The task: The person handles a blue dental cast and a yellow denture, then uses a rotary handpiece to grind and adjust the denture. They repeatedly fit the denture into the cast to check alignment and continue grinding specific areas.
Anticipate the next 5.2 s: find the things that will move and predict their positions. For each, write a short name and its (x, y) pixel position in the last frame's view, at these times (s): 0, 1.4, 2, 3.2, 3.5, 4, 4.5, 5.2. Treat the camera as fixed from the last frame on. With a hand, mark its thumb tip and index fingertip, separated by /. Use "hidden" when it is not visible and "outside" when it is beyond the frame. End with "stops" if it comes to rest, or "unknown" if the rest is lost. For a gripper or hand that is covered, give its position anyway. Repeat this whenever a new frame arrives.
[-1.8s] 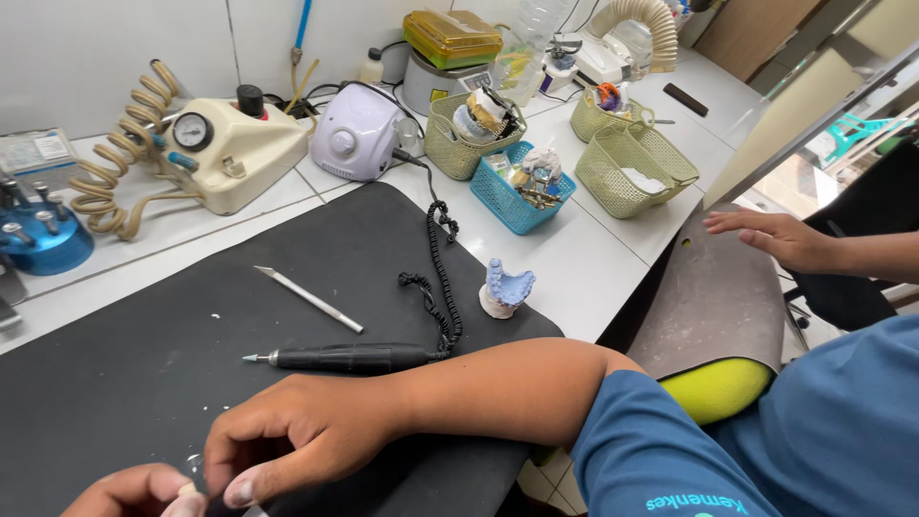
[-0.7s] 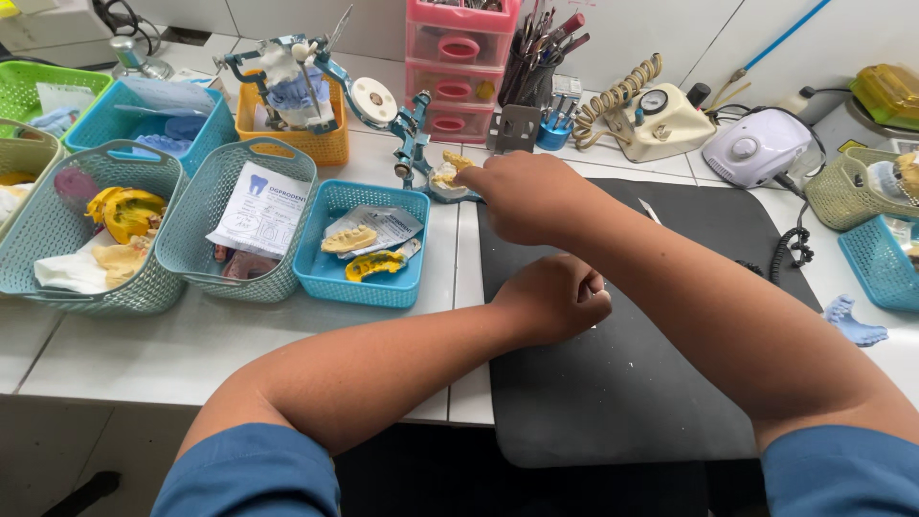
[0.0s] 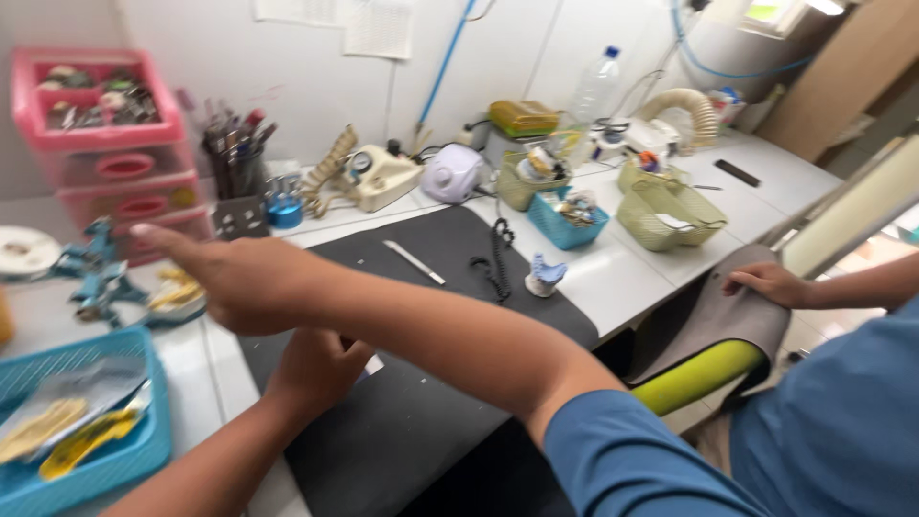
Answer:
yellow partial denture model: (40, 428) (40, 428) (40, 428) (346, 211) (403, 244) (404, 284) (410, 290) (410, 289)
left hand: (382, 334)/(353, 353) (393, 291)/(384, 275) (364, 302)/(358, 298) (360, 285)/(353, 288) (366, 238)/(364, 243) (397, 243)/(391, 232) stops
right hand: (207, 290)/(115, 214) (495, 283)/(481, 275) (502, 269)/(498, 263) (349, 218)/(331, 204) (409, 225)/(406, 214) (409, 254)/(399, 234) (408, 262)/(396, 241) (406, 261)/(392, 242)

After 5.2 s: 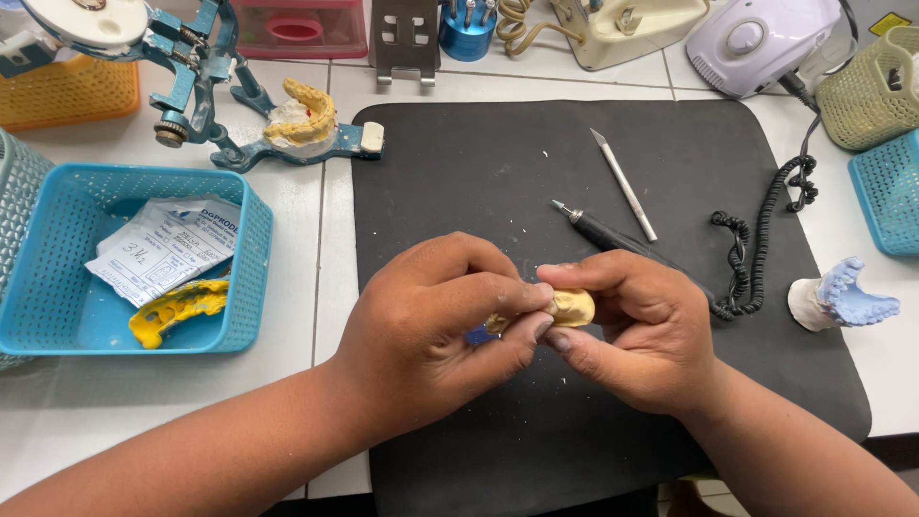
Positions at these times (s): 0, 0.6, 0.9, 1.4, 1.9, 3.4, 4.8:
blue dental cast on white plaster base: (840, 297) (840, 297) (840, 297) (840, 297) (840, 297) (781, 288) outside
yellow partial denture model: (553, 309) (551, 309) (559, 316) (564, 343) (540, 343) (411, 347) (536, 398)
teal articulator with yellow lower cast: (208, 89) (208, 89) (208, 89) (208, 89) (208, 89) (208, 89) (264, 66)
small ivory tooth crown: hidden (556, 293) (579, 288) (589, 356) (557, 357) hidden hidden
left hand: (536, 329)/(534, 305) (540, 352)/(537, 288) (561, 365)/(563, 296) (554, 381)/(558, 308) (544, 377)/(547, 317) (422, 390)/(407, 353) unknown
right hand: (561, 342)/(549, 279) (586, 320)/(547, 274) (593, 331)/(563, 278) (589, 383)/(601, 323) (579, 372)/(577, 310) (782, 401)/(864, 364) unknown

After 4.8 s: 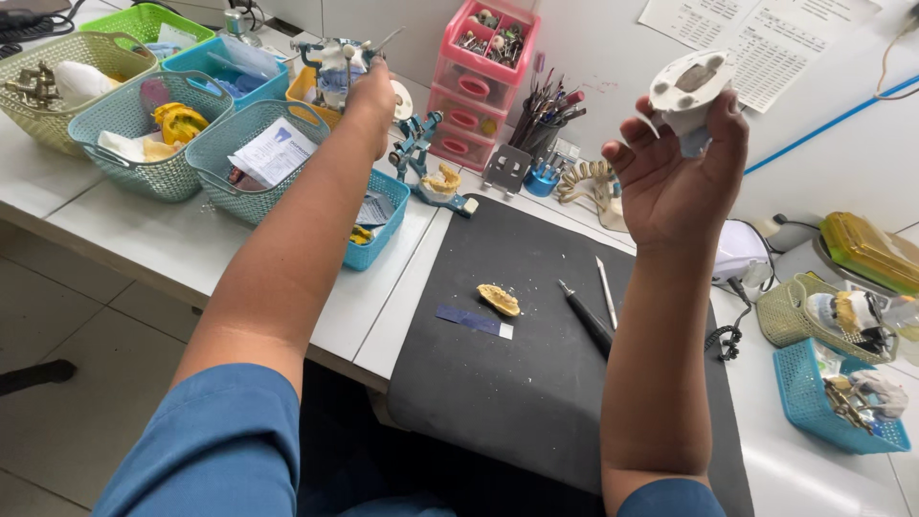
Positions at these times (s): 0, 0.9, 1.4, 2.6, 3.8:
blue dental cast on white plaster base: (691, 95) (586, 104) (579, 99) (539, 101) (537, 101)
teal articulator with yellow lower cast: (412, 151) (470, 137) (513, 200) (484, 206) (467, 209)
left hand: (385, 30)/(408, 66) outside/(499, 0) (555, 38)/(577, 58) (509, 15)/(541, 40) (508, 13)/(532, 51)
right hand: (740, 101)/(676, 92) (596, 111)/(600, 77) (573, 109)/(593, 80) (648, 178)/(771, 118) (551, 163)/(562, 117)

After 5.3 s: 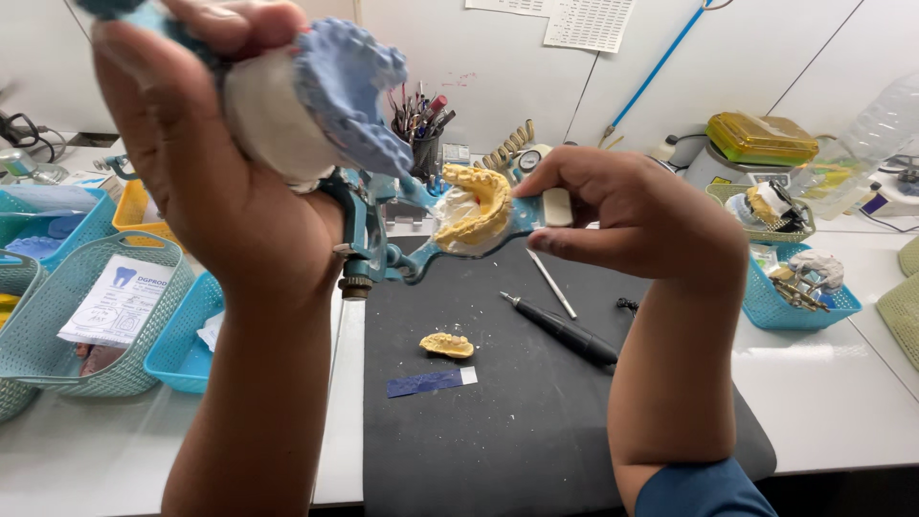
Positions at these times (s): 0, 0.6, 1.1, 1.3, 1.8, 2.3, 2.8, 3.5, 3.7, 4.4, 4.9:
blue dental cast on white plaster base: (319, 103) (465, 182) (446, 173) (463, 203) (477, 215) (451, 208) (501, 245) (500, 251) (503, 245) stops
teal articulator with yellow lower cast: (388, 215) (487, 210) (484, 214) (491, 223) (521, 224) (509, 245) (535, 269) (550, 272) (554, 269) stops
left hand: (115, 65)/(209, 65) (443, 109)/(463, 118) (392, 113)/(423, 111) (422, 139)/(455, 134) (449, 152)/(464, 154) (363, 125)/(414, 137) (475, 164)/(509, 164) (443, 271)/(535, 160) (443, 281)/(540, 168) (546, 249)/(540, 186) (529, 245)/(517, 183)
right hand: (536, 245)/(529, 199) (571, 197)/(596, 122) (587, 211)/(621, 119) (588, 238)/(619, 138) (603, 228)/(620, 127) (663, 227)/(662, 138) (667, 256)/(649, 185) (688, 269)/(666, 193) (699, 262)/(666, 193) (696, 248)/(670, 191) (685, 244)/(656, 199)

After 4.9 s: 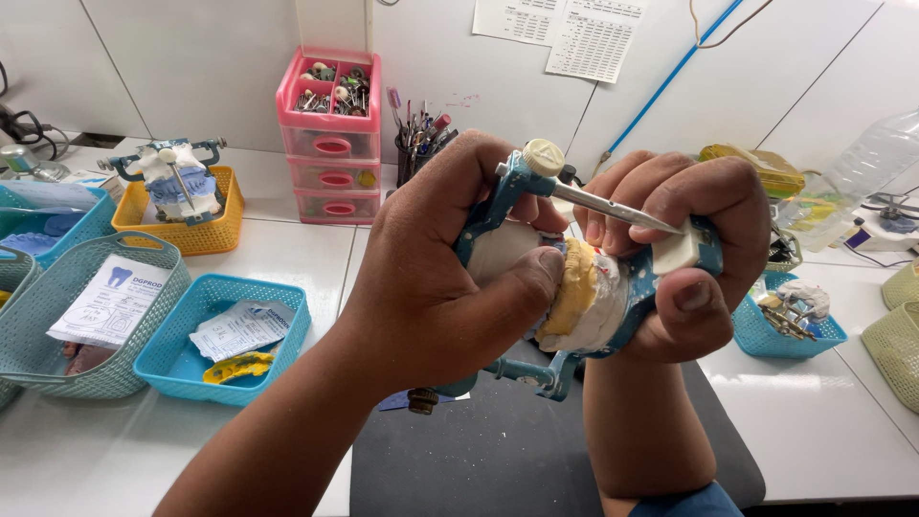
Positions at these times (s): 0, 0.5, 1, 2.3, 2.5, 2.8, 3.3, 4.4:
blue dental cast on white plaster base: (514, 258) (502, 242) (530, 270) (540, 254) (539, 255) (537, 251) (549, 245) (548, 249)
teal articulator with yellow lower cast: (567, 292) (559, 297) (576, 292) (601, 279) (600, 282) (596, 284) (594, 277) (567, 266)
left hand: (539, 263)/(530, 201) (523, 241)/(500, 180) (527, 260)/(545, 183) (578, 275)/(566, 201) (580, 267)/(563, 207) (583, 253)/(560, 208) (568, 279)/(558, 187) (554, 206)/(534, 204)
right hand: (693, 267)/(663, 223) (718, 284)/(680, 227) (703, 289)/(667, 236) (735, 267)/(683, 197) (731, 263)/(683, 191) (726, 263)/(684, 193) (733, 235)/(701, 195) (709, 217)/(675, 190)

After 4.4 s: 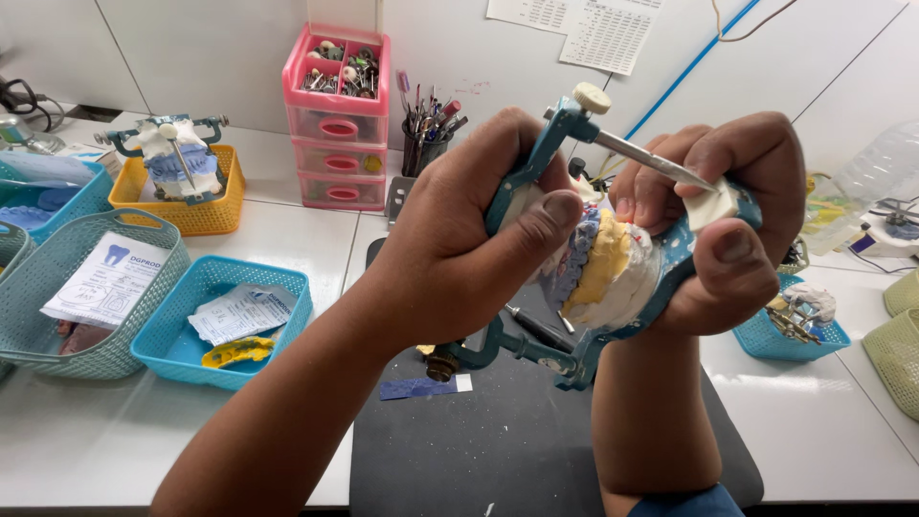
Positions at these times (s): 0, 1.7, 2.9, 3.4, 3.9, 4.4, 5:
blue dental cast on white plaster base: (563, 247) hidden (333, 131) (356, 208) (359, 221) (353, 225) (364, 220)
yellow partial denture model: (425, 349) (425, 349) (425, 349) (444, 352) (450, 347) (507, 280) (554, 263)
teal articulator with yellow lower cast: (582, 266) (426, 227) (372, 239) (387, 260) (397, 270) stops
right hand: (737, 221)/(697, 190) (440, 180)/(431, 213) (480, 276)/(480, 253) (456, 360)/(474, 332) (453, 361)/(457, 338) (501, 288)/(504, 266) (553, 259)/(547, 244)

